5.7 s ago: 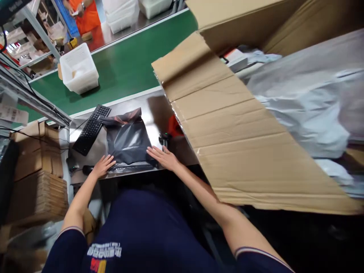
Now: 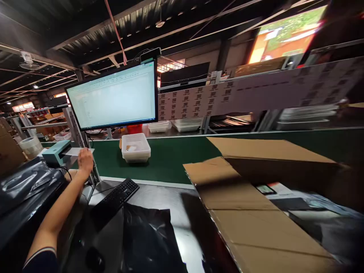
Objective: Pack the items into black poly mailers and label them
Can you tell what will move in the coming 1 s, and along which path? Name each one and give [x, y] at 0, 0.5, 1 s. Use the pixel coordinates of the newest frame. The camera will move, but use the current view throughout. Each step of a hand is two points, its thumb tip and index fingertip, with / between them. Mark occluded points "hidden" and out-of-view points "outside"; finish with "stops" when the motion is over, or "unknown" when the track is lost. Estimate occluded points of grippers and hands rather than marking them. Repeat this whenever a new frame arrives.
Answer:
white shipping label: [75, 152] [147, 236] [148, 239]
left hand: [88, 155]/[89, 154] [144, 248]/[142, 250] outside

